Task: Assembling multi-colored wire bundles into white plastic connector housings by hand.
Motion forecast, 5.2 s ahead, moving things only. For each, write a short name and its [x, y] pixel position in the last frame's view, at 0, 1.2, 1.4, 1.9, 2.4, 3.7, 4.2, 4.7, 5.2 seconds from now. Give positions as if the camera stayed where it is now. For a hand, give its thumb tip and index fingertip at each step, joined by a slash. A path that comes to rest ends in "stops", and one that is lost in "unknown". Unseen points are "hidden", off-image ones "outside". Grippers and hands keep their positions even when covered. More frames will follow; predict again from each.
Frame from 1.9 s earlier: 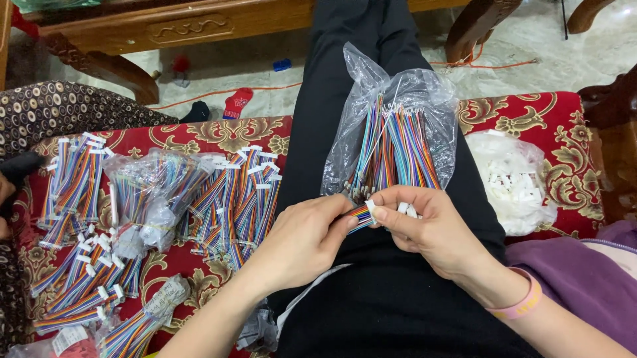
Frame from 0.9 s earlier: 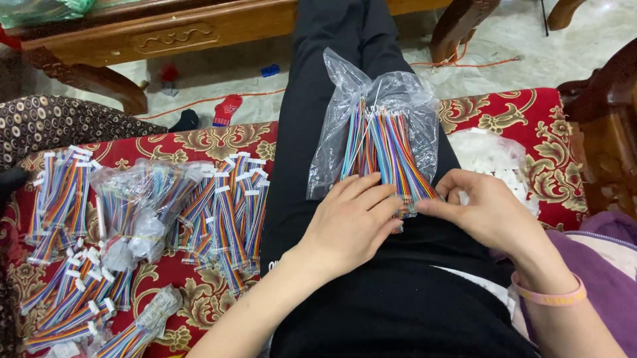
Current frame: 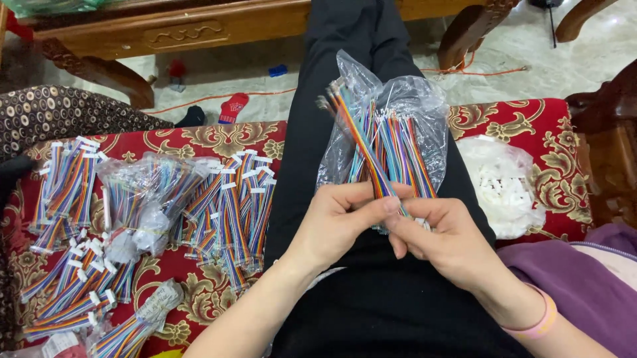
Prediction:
rainbow ribbon cable: [368, 159] [332, 241] [330, 234] [333, 238] [332, 236] [329, 242] [329, 246] [314, 218] [320, 254]
left hand: [404, 203]/[407, 199] [377, 201]/[379, 216] [372, 205]/[374, 217] [370, 211]/[378, 217] [366, 210]/[373, 218] [363, 210]/[370, 208] [369, 212]/[373, 210] [325, 181]/[341, 183] [357, 238]/[363, 244]
right hand: [385, 219]/[390, 249] [369, 171]/[364, 183] [365, 175]/[359, 195] [366, 178]/[388, 209] [371, 181]/[374, 205] [366, 185]/[367, 207] [351, 191]/[346, 193] [392, 181]/[353, 168] [372, 191]/[341, 179]

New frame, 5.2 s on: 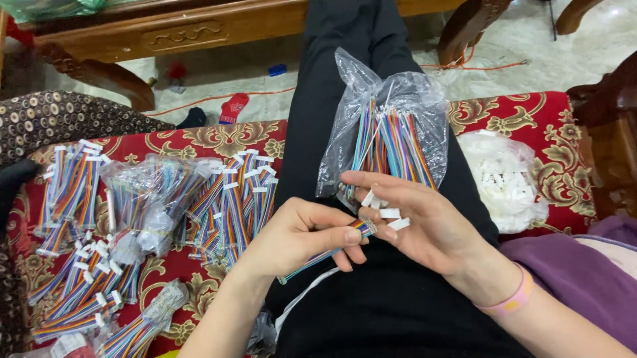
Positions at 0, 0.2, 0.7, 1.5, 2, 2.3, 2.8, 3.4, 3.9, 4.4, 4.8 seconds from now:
rainbow ribbon cable: [323, 253] [322, 255] [307, 254] [308, 251] [304, 252] [303, 254] [301, 258] [302, 259] [345, 230] [344, 232] [336, 223]
handful of white connector housings: [388, 212] [394, 224] [404, 224] [402, 220] [399, 219] [398, 218] [394, 222] [393, 222] [394, 220] [391, 223] [393, 215]
white connector housing: hidden [360, 203] [369, 222] [368, 228] [365, 234] [364, 232] [361, 236] [359, 236] [358, 227] [356, 228] [359, 219]
left hand: [359, 237]/[366, 242] [358, 239]/[365, 243] [352, 244]/[354, 252] [353, 240]/[352, 250] [349, 245]/[347, 253] [352, 244]/[348, 252] [349, 248]/[345, 257] [349, 249]/[344, 257] [353, 238]/[349, 252] [346, 235]/[339, 256] [341, 229]/[325, 241]
right hand: [373, 190]/[343, 178] [365, 214]/[349, 189] [377, 225]/[366, 219] [375, 229]/[364, 222] [372, 237]/[364, 228] [370, 232]/[362, 225] [365, 237]/[358, 232] [362, 234]/[357, 230] [357, 229]/[357, 227] [354, 230]/[358, 230] [360, 219]/[358, 217]

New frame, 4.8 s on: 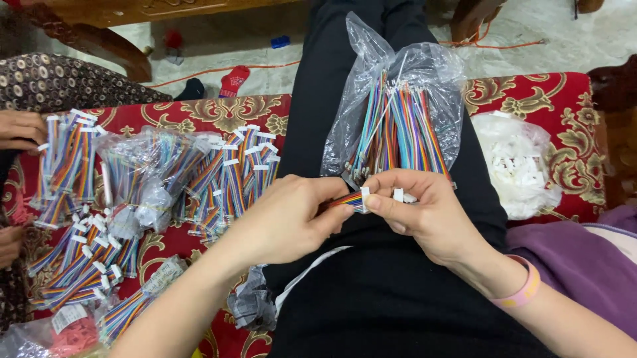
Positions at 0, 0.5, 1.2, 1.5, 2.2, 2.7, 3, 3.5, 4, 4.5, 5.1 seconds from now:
rainbow ribbon cable: hidden hidden [438, 144] [398, 149] [356, 123] [348, 132] [334, 163] [344, 226] [345, 228] stops
handful of white connector housings: [402, 196] [403, 197] [444, 222] [470, 237] hidden hidden hidden hidden hidden hidden hidden
left hand: [346, 209]/[329, 221] [352, 205]/[356, 226] [315, 174]/[315, 145] [408, 202]/[429, 180] [405, 186]/[409, 187] [380, 168]/[392, 164] [305, 106]/[334, 99] [389, 189]/[392, 202] [385, 192]/[391, 203] stops
right hand: [367, 199]/[365, 197] [367, 200]/[362, 191] [446, 176]/[462, 189] [448, 202]/[438, 212] [389, 200]/[393, 224] [375, 212]/[390, 241] [363, 230]/[343, 236] [384, 158]/[374, 162] [398, 148]/[420, 210] [393, 161]/[375, 173] [387, 161]/[415, 209]

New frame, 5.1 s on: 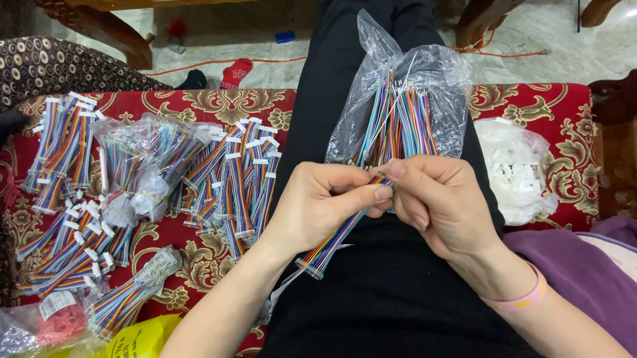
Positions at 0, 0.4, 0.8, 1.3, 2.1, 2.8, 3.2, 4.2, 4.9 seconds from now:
rainbow ribbon cable: [343, 229] [343, 227] [346, 218] [349, 221] [338, 222] [360, 243] [355, 243] hidden hidden
handful of white connector housings: hidden hidden [428, 189] [425, 197] [432, 208] hidden hidden hidden hidden
white connector housing: hidden hidden hidden [402, 171] [381, 174] [396, 202] [414, 181] hidden hidden
left hand: [387, 191]/[389, 202] [384, 187]/[391, 197] [368, 186]/[380, 193] [382, 193]/[397, 186] [363, 200]/[373, 205] [391, 237]/[392, 248] [390, 236]/[389, 249] unknown
right hand: [392, 161]/[418, 210] [393, 162]/[399, 193] [427, 173]/[387, 127] [405, 170]/[382, 133] [396, 173]/[395, 172] [408, 209]/[391, 207] [420, 187]/[419, 182] unknown

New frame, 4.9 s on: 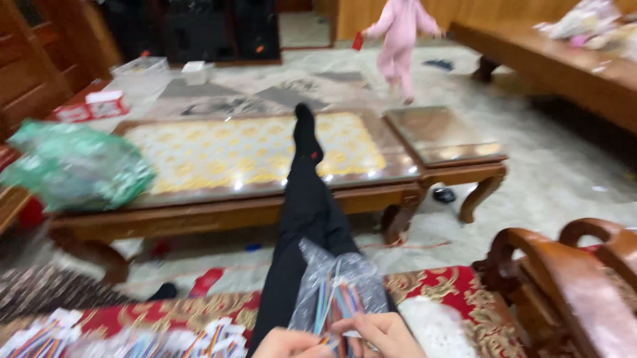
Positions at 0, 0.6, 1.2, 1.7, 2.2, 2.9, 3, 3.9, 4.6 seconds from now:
right hand: [351, 314]/[333, 330] [354, 315]/[352, 338] outside outside outside outside outside outside outside

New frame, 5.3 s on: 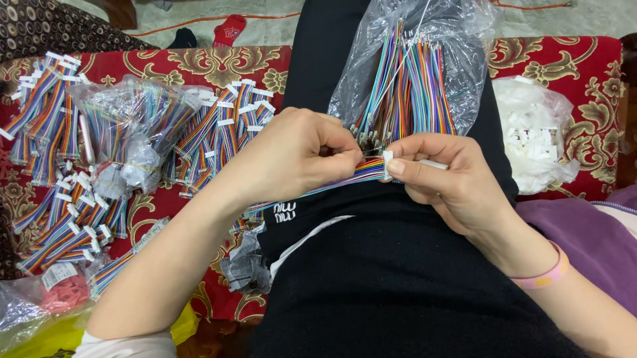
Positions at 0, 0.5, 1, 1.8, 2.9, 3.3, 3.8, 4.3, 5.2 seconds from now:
rainbow ribbon cable: [323, 187] [324, 187] [326, 182] [327, 182] [347, 164] [348, 163] [339, 172] [340, 154] [211, 179]
handful of white connector housings: [432, 164] [432, 165] [431, 164] [432, 164] [422, 168] [416, 167] [429, 172] [403, 165] hidden
white connector housing: [387, 165] [386, 166] [387, 164] [388, 164] [380, 164] [376, 162] [389, 163] [341, 152] [213, 149]
left hand: [360, 158]/[359, 174] [362, 157]/[355, 177] [362, 146]/[351, 163] [368, 151]/[363, 167] [361, 165]/[331, 174] [364, 163]/[339, 174] [366, 173]/[355, 176] [319, 164]/[320, 168] [84, 171]/[57, 103]
right hand: [391, 168]/[381, 157] [389, 169]/[379, 157] [391, 166]/[386, 160] [392, 165]/[387, 159] [384, 164]/[380, 161] [379, 163]/[375, 159] [389, 167]/[385, 162] [369, 163]/[356, 155] [386, 150]/[372, 147]

